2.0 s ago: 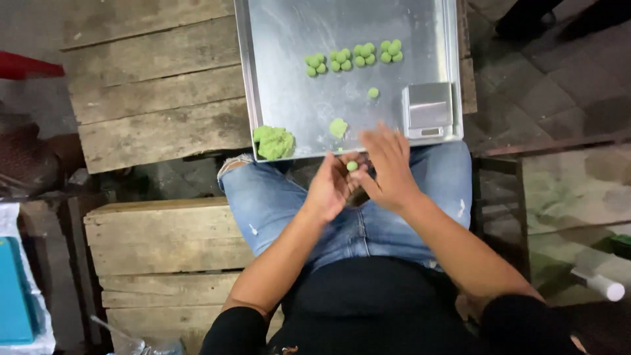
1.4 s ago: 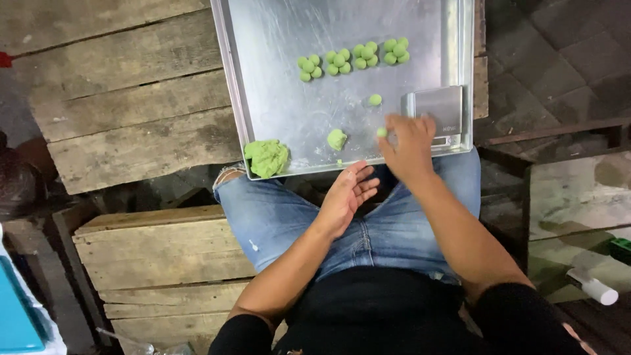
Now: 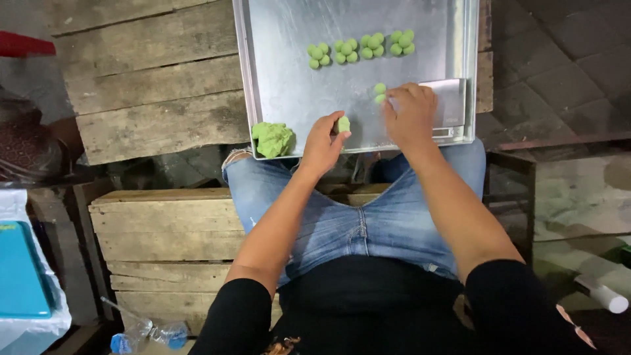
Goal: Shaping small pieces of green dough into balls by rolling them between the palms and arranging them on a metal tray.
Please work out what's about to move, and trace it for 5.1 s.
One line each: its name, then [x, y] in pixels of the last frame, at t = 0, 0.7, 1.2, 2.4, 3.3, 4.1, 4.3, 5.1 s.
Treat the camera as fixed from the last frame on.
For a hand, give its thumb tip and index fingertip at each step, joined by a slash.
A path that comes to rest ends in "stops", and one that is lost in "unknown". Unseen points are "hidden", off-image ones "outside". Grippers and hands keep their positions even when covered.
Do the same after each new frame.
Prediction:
small rough lump of green dough: [343, 124] [371, 146] [345, 128] [345, 108] stops
small pale green dough piece: hidden hidden [413, 137] [380, 143] [380, 151] [372, 156] [371, 154] [371, 151]
left hand: [347, 131]/[340, 113] [368, 156]/[374, 137] [350, 136]/[354, 120] [374, 145]/[378, 135] [371, 156]/[375, 145] [364, 156]/[368, 149] stops
right hand: [384, 106]/[386, 99] [369, 150]/[374, 139] [405, 141]/[405, 134] [383, 149]/[385, 138] [378, 151]/[380, 146] [372, 158]/[372, 146] stops

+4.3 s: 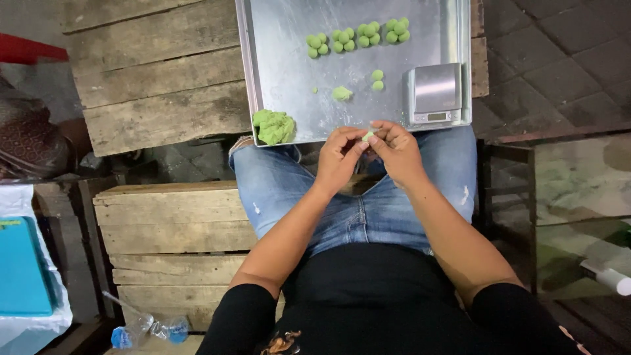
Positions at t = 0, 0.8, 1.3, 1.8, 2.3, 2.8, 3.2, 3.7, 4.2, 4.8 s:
small pale green dough piece: [368, 136] [368, 134] [369, 134] [374, 127] [384, 117] [381, 107] [370, 132] [365, 132] [360, 136] [363, 141]
left hand: [364, 139]/[365, 130] [364, 137]/[364, 129] [366, 140]/[366, 130] [369, 129]/[369, 121] [378, 115]/[380, 111] [358, 136]/[361, 129] [365, 136]/[366, 125] [359, 138]/[363, 132] [355, 138]/[360, 137] [356, 142]/[362, 139]
right hand: [368, 138]/[368, 130] [371, 137]/[371, 131] [370, 136]/[370, 131] [378, 130]/[377, 123] [388, 120]/[389, 112] [386, 112]/[388, 105] [372, 137]/[371, 129] [374, 134]/[372, 129] [365, 142]/[371, 130] [364, 143]/[364, 135]

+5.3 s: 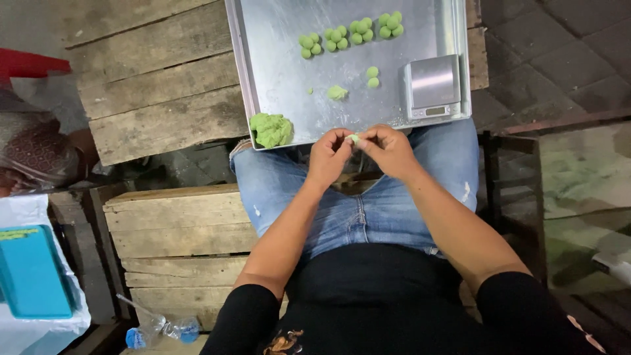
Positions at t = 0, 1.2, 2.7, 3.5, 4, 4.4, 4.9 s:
small pale green dough piece: [353, 138] [358, 140] [349, 141] [352, 137] [355, 155] [351, 169] [355, 165]
left hand: [348, 140]/[352, 135] [351, 140]/[357, 133] [340, 134]/[342, 135] [346, 138]/[351, 130] [354, 159]/[354, 147] [346, 159]/[350, 154] [351, 166]/[352, 161]
right hand: [357, 144]/[359, 140] [356, 140]/[360, 137] [354, 146]/[353, 133] [358, 143]/[357, 138] [362, 162]/[363, 153] [354, 173]/[355, 163] [360, 167]/[361, 161]

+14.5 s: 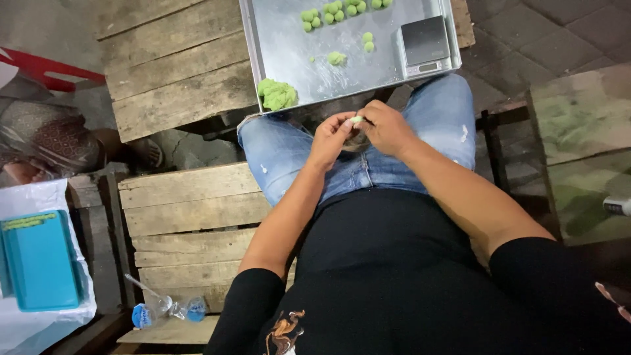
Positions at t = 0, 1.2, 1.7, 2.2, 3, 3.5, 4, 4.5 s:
small pale green dough piece: [356, 119] [351, 126] [354, 121] [357, 118] [350, 121] [345, 123] [355, 124] [345, 144]
left hand: [350, 121]/[353, 114] [346, 122]/[349, 127] [352, 121]/[355, 120] [341, 113]/[352, 111] [309, 95]/[361, 85] [349, 126]/[347, 112] [358, 130]/[353, 114] [348, 143]/[347, 133]
right hand: [355, 123]/[357, 115] [349, 134]/[355, 119] [357, 126]/[356, 112] [358, 121]/[354, 113] [317, 170]/[313, 98] [383, 118]/[385, 111] [380, 123]/[379, 119] [367, 68]/[362, 60]

